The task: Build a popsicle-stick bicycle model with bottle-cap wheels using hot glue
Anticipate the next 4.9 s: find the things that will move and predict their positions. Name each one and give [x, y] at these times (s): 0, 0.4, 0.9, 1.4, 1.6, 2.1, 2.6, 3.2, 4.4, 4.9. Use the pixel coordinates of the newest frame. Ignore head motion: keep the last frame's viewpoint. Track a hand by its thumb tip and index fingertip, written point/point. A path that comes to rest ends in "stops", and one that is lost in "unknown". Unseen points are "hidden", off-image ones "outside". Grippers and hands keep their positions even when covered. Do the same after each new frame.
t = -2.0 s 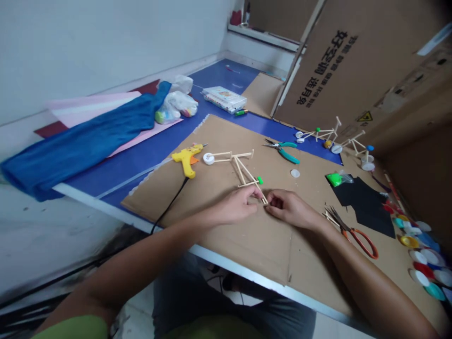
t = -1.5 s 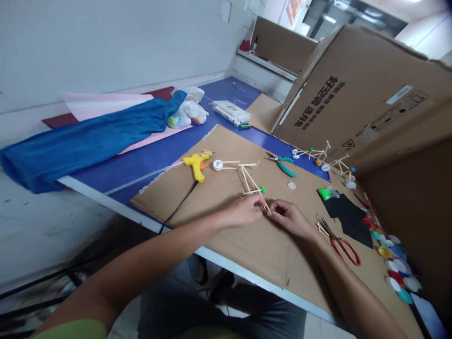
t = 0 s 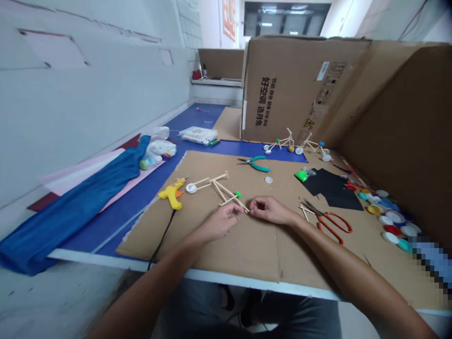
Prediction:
left hand: [236, 220]/[243, 214] [236, 221]/[242, 214] [236, 221]/[242, 213] [235, 220]/[242, 213] [235, 220]/[242, 213] [220, 212]/[225, 209] [217, 202]/[220, 201] [236, 220]/[241, 213] [242, 216]/[241, 214] [240, 215]/[239, 216]
right hand: [250, 213]/[252, 213] [249, 212]/[251, 214] [248, 214]/[250, 215] [247, 213]/[251, 217] [247, 213]/[251, 217] [246, 213]/[250, 217] [246, 213]/[249, 217] [246, 215]/[246, 216] [248, 215]/[243, 216] [250, 211]/[247, 213]

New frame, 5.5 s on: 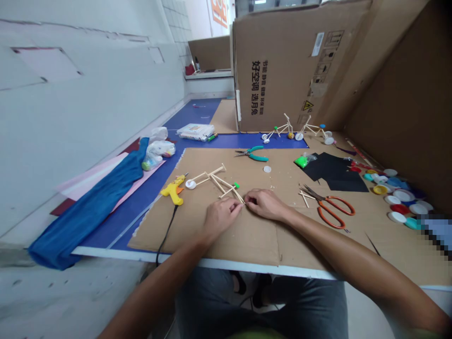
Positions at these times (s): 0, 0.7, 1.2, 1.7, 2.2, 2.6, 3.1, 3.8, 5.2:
left hand: [240, 205]/[239, 207] [240, 205]/[238, 208] [239, 205]/[238, 208] [238, 205]/[238, 208] [239, 206]/[237, 208] [239, 205]/[237, 209] [240, 206]/[238, 208] [233, 210]/[232, 211] [217, 182]/[218, 183]
right hand: [250, 204]/[246, 205] [248, 204]/[246, 207] [247, 205]/[245, 208] [247, 205]/[245, 208] [248, 205]/[246, 208] [244, 192]/[244, 193] [241, 195]/[242, 193] stops

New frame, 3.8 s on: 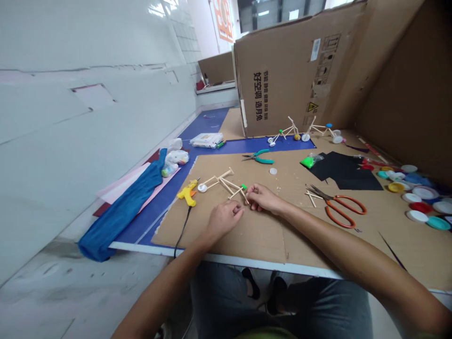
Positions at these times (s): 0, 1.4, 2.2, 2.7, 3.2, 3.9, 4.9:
wooden stick bicycle frame with green seat and white wheel: [228, 184] [229, 184] [233, 185] [233, 184] [228, 182] [225, 193] [218, 205]
left hand: [241, 210]/[240, 211] [225, 184]/[226, 185] [228, 185]/[229, 188] [228, 183]/[228, 187] [223, 182]/[224, 185] [218, 194]/[219, 195] [214, 206]/[218, 200]
right hand: [246, 197]/[249, 195] [247, 198]/[250, 194] [247, 198]/[250, 195] [246, 198]/[249, 194] [246, 198]/[250, 191] [257, 201]/[255, 194] [246, 224]/[247, 224]

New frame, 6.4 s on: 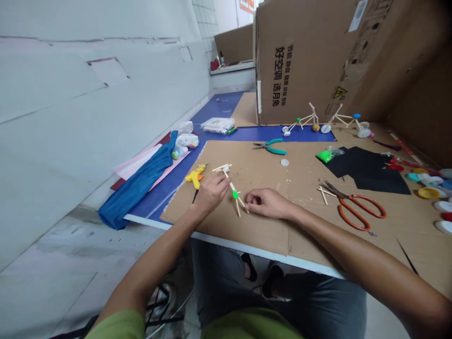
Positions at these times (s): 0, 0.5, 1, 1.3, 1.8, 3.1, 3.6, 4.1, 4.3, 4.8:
wooden stick bicycle frame with green seat and white wheel: [231, 186] [251, 170] [254, 174] [252, 175] [254, 175] stops
left hand: [226, 184]/[231, 181] [248, 167]/[253, 165] [251, 173]/[256, 171] [249, 175]/[253, 173] [250, 174]/[254, 172] stops
right hand: [247, 208]/[249, 207] [268, 178]/[269, 179] [264, 183]/[264, 184] [256, 197]/[257, 198] [258, 196]/[262, 198] [261, 196]/[262, 196] [259, 190]/[255, 177] [258, 189]/[253, 183] [257, 190]/[253, 183] [254, 172]/[262, 168]

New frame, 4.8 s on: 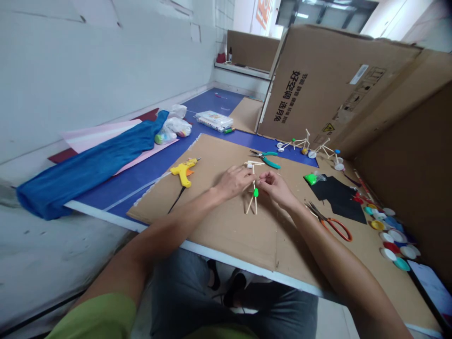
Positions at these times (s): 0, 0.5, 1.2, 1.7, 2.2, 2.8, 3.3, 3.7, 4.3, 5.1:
left hand: [251, 181]/[254, 180] [250, 180]/[253, 179] [246, 193]/[246, 196] [246, 195]/[246, 198] [245, 195]/[246, 197] [245, 191]/[243, 193] [235, 194]/[233, 196] [234, 211]/[231, 212] [243, 227]/[241, 228] [239, 228]/[238, 230]
right hand: [255, 182]/[261, 179] [252, 182]/[260, 179] [253, 185]/[259, 181] [253, 185]/[259, 181] [256, 182]/[261, 181] [267, 178]/[270, 180] [298, 177]/[297, 179] [319, 214]/[315, 213] [310, 217]/[304, 216] [320, 216]/[313, 215]

